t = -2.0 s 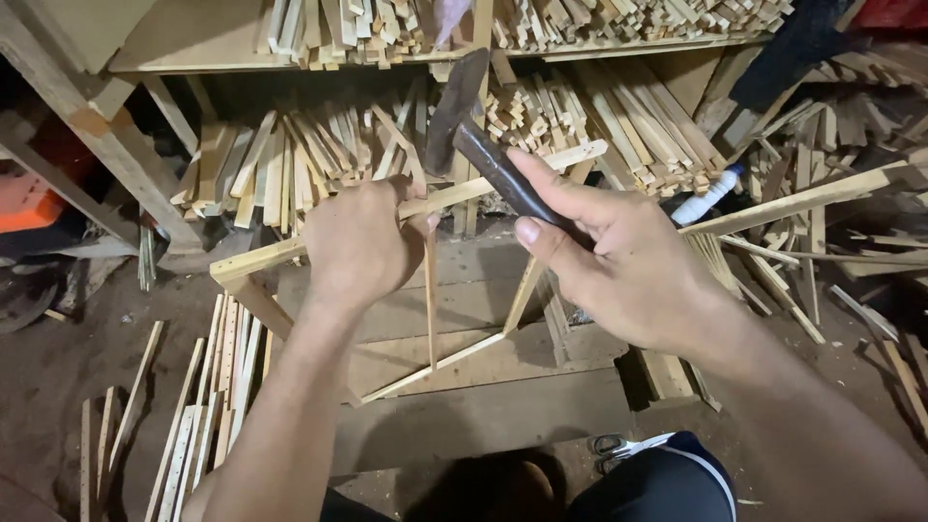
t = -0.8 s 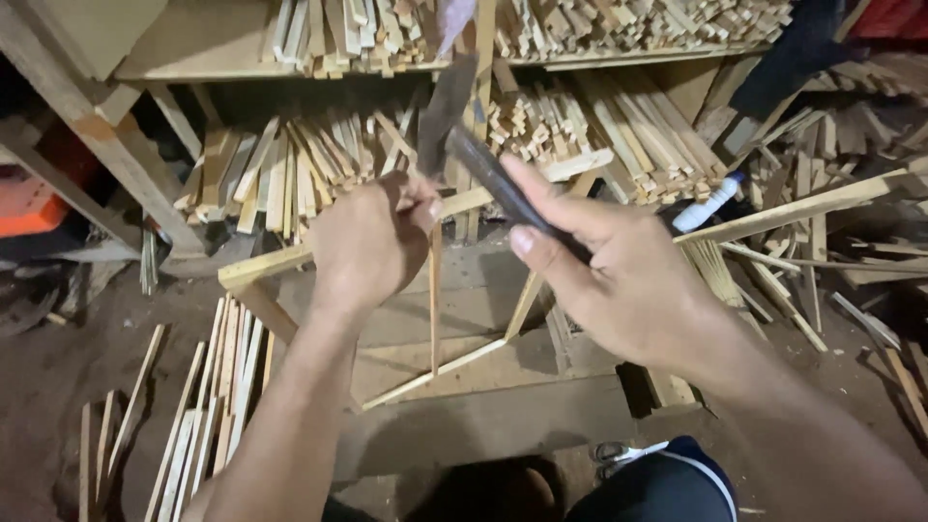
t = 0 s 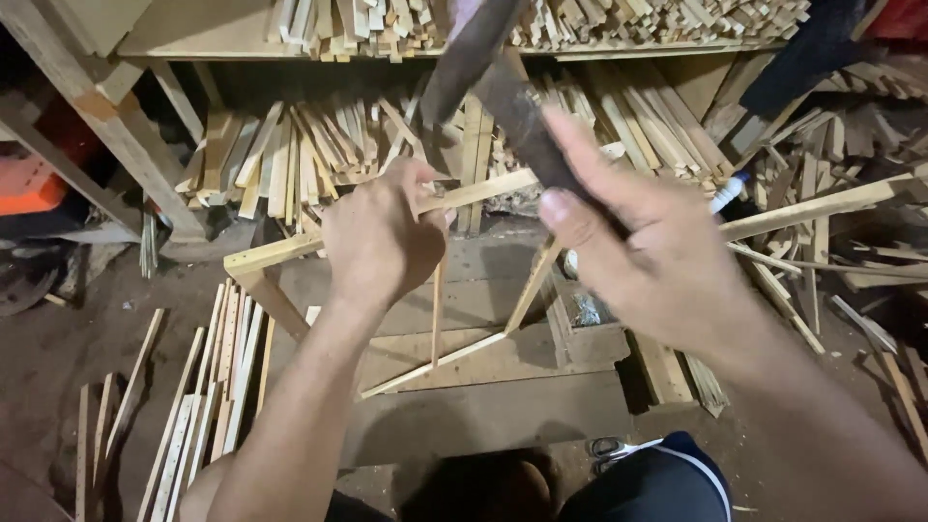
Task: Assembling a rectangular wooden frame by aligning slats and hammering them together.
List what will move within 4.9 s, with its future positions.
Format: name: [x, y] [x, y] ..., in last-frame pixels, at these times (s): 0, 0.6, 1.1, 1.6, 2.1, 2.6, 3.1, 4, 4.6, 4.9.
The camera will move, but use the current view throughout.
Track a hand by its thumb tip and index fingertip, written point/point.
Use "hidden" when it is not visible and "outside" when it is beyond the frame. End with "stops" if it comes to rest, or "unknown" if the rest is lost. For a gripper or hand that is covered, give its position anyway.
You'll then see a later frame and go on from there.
hammer: [510, 101] [491, 130] [478, 173] [491, 181] [470, 350] [477, 389] [486, 404] stops
rectangular wooden frame: [436, 290] [433, 296] [434, 295] [431, 294] [426, 275] [428, 273] [433, 283] [390, 298] [442, 278] [447, 269]
left hand: [433, 211]/[429, 187] [407, 221]/[430, 190] [396, 232]/[406, 208] [420, 203]/[406, 201] [335, 216]/[297, 202] [299, 299]/[302, 306] [327, 314]/[322, 313] [127, 269]/[149, 301] [366, 194]/[395, 168] [401, 171]/[427, 157]
right hand: [548, 210]/[540, 109] [532, 204]/[518, 130] [519, 226]/[497, 163] [533, 241]/[515, 176] [476, 365]/[466, 342] [478, 407]/[489, 397] [410, 214]/[412, 184] [581, 265]/[571, 257] [482, 335]/[473, 331] [468, 317]/[480, 318]

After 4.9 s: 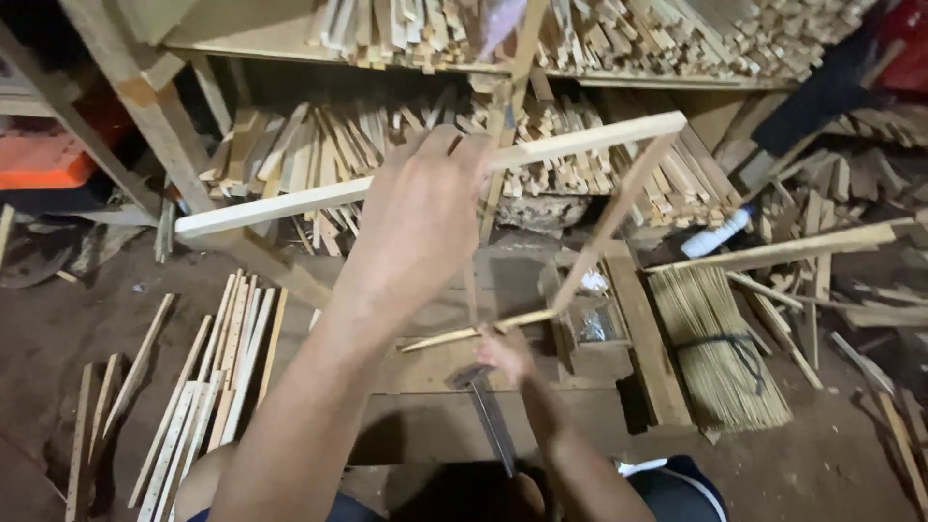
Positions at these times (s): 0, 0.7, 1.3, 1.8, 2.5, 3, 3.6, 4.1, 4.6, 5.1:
rectangular wooden frame: [470, 276] [492, 272] [487, 275] [487, 273] [515, 265] [537, 276] [546, 262] [516, 267] [461, 279] [458, 277]
small nail: hidden hidden hidden hidden hidden hidden hidden hidden [524, 214] [473, 182]
left hand: [455, 177]/[480, 165] [502, 209]/[495, 210] [489, 201]/[497, 203] [492, 205]/[500, 199] [525, 196]/[510, 200] [580, 213]/[568, 207] [576, 215]/[556, 200] [508, 197]/[511, 201] [469, 224]/[478, 204] [453, 201]/[470, 199]
right hand: [480, 325]/[491, 327] [475, 272]/[474, 262] [481, 260]/[479, 254] [479, 257]/[478, 252] [518, 284]/[516, 269] [590, 331]/[585, 328] [588, 337]/[580, 322] [582, 282]/[572, 308] [531, 219]/[531, 209] [493, 188]/[480, 191]

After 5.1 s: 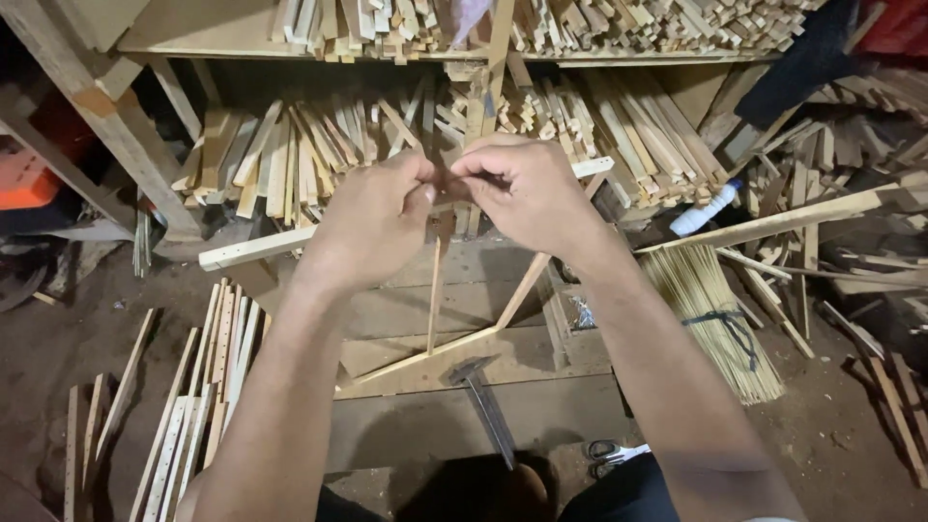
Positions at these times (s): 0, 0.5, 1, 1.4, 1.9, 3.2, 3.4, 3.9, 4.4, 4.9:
hammer: [487, 406] [487, 406] [481, 401] [473, 356] [496, 158] [493, 150] [496, 152] [501, 155] [491, 168] [492, 165]
left hand: [424, 200]/[443, 196] [434, 197]/[443, 194] [428, 183]/[435, 195] [423, 186]/[436, 197] [415, 190]/[419, 203] [424, 183]/[439, 198] [423, 189]/[437, 194] [390, 213]/[412, 203] [419, 206]/[405, 202] [394, 217]/[409, 213]
right hand: [465, 183]/[451, 187] [477, 204]/[471, 189] [474, 426]/[494, 393] [480, 384]/[475, 387] [547, 223]/[523, 147] [532, 217]/[511, 139] [533, 222]/[511, 142] [534, 220]/[518, 142] [532, 227]/[509, 158] [537, 230]/[511, 155]

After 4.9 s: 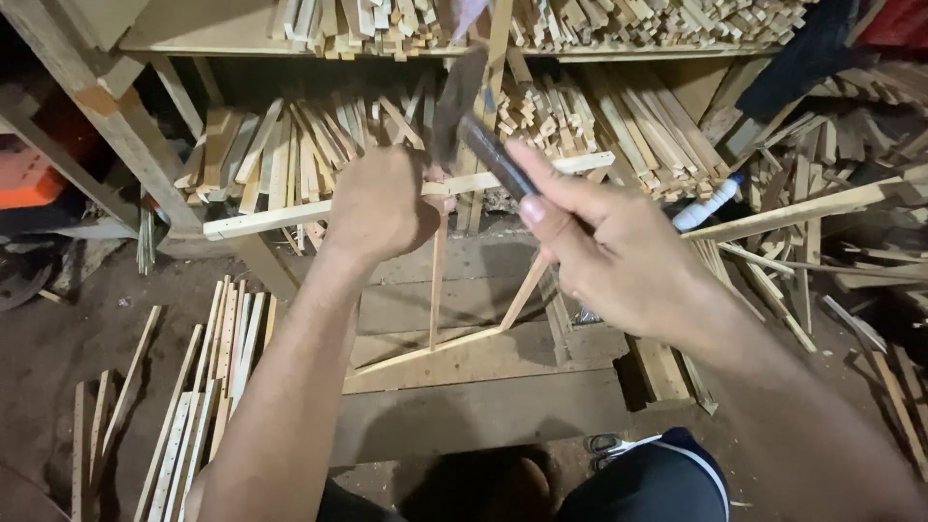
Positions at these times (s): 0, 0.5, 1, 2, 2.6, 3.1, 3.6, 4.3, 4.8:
hammer: [490, 154] [500, 125] [509, 108] [488, 157] [475, 348] [473, 398] stops
rectangular wooden frame: [436, 276] [438, 273] [437, 274] [437, 275] [431, 265] [425, 275] [398, 252] [386, 234] [409, 214]
left hand: [395, 210]/[409, 206] [428, 199]/[454, 193] [432, 214]/[448, 198] [417, 211]/[422, 205] [429, 158]/[438, 153] [438, 184]/[421, 166] [288, 168]/[290, 166] [245, 239]/[236, 241] [287, 234]/[269, 227]
right hand: [536, 219]/[510, 145] [547, 201]/[530, 119] [550, 195]/[539, 105] [528, 211]/[508, 143] [486, 361]/[474, 358] [472, 393]/[477, 396] [475, 345]/[475, 328] [512, 234]/[530, 225] [516, 198]/[545, 185]

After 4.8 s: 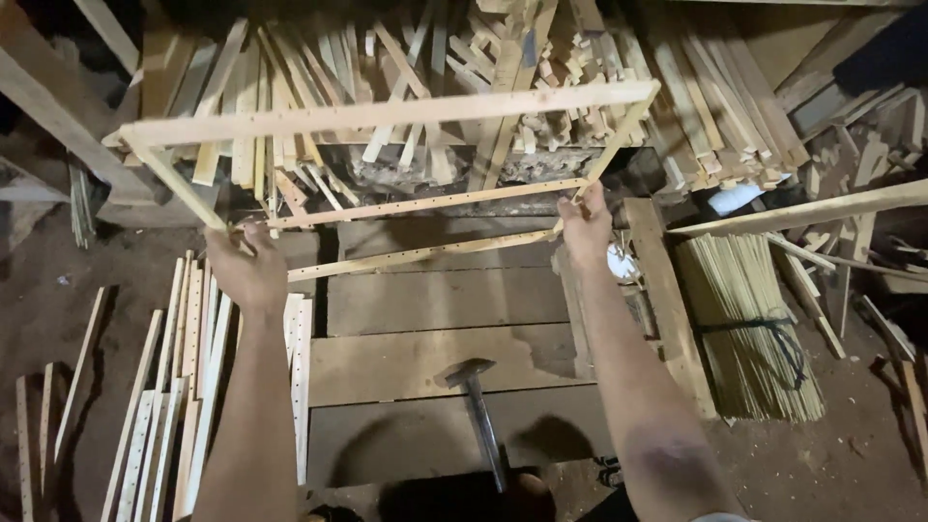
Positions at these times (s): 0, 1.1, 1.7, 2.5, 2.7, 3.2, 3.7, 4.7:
rectangular wooden frame: [418, 204] [438, 201] [444, 186] [445, 165] [447, 159] stops
left hand: [258, 231]/[234, 222] [332, 210]/[277, 204] [405, 88]/[416, 96] [416, 62]/[423, 60] [419, 54]/[418, 59] [418, 151]/[401, 139] [248, 334]/[251, 326] [138, 455]/[135, 456]
right hand: [558, 194]/[595, 177] [484, 202]/[496, 176] [462, 188]/[458, 186] [467, 175]/[460, 154] [466, 179]/[462, 148] [444, 183]/[455, 152] [298, 319]/[300, 280] [135, 447]/[135, 424]

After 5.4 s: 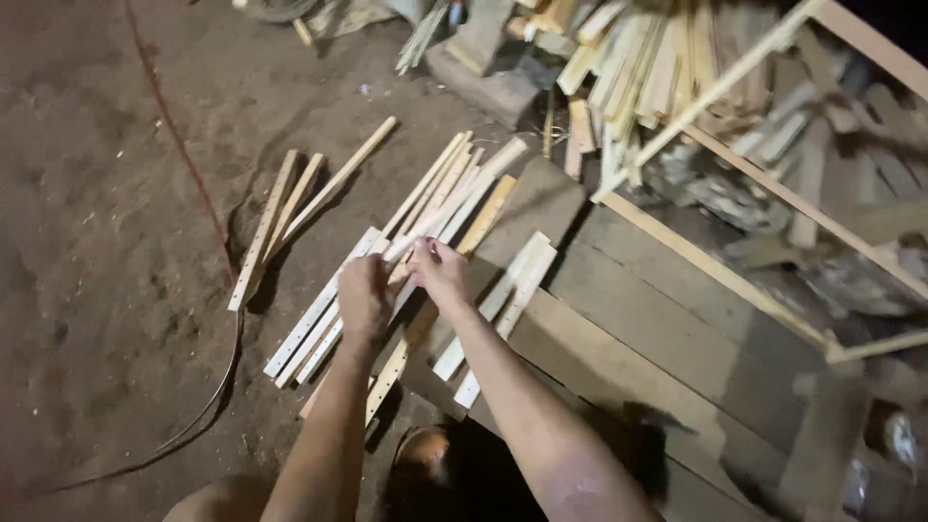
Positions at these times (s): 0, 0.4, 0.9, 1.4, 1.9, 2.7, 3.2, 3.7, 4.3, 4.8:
short plain wooden slat: [452, 206] [615, 293] [635, 335] [645, 340] [632, 340] stops
long wooden slat with drilled holes: [442, 290] [442, 290] [442, 290] [442, 290] [442, 290] [442, 290] [416, 281] [446, 269] [614, 319] [656, 369]
left hand: [401, 280]/[382, 266] [530, 322]/[535, 310] [561, 345]/[570, 333] [597, 352]/[592, 342] [515, 288]/[521, 293] [395, 320]/[390, 316] [389, 315]/[385, 312] [427, 313]/[409, 321] [477, 359]/[465, 349] [510, 343]/[503, 342]
right hand: [415, 241]/[423, 241] [576, 296]/[575, 299] [615, 332]/[603, 339] [618, 338]/[611, 346] [531, 304]/[524, 299] [395, 290]/[391, 297] [405, 284]/[409, 278] [433, 272]/[436, 278] [593, 289]/[585, 296] [660, 348]/[639, 363]

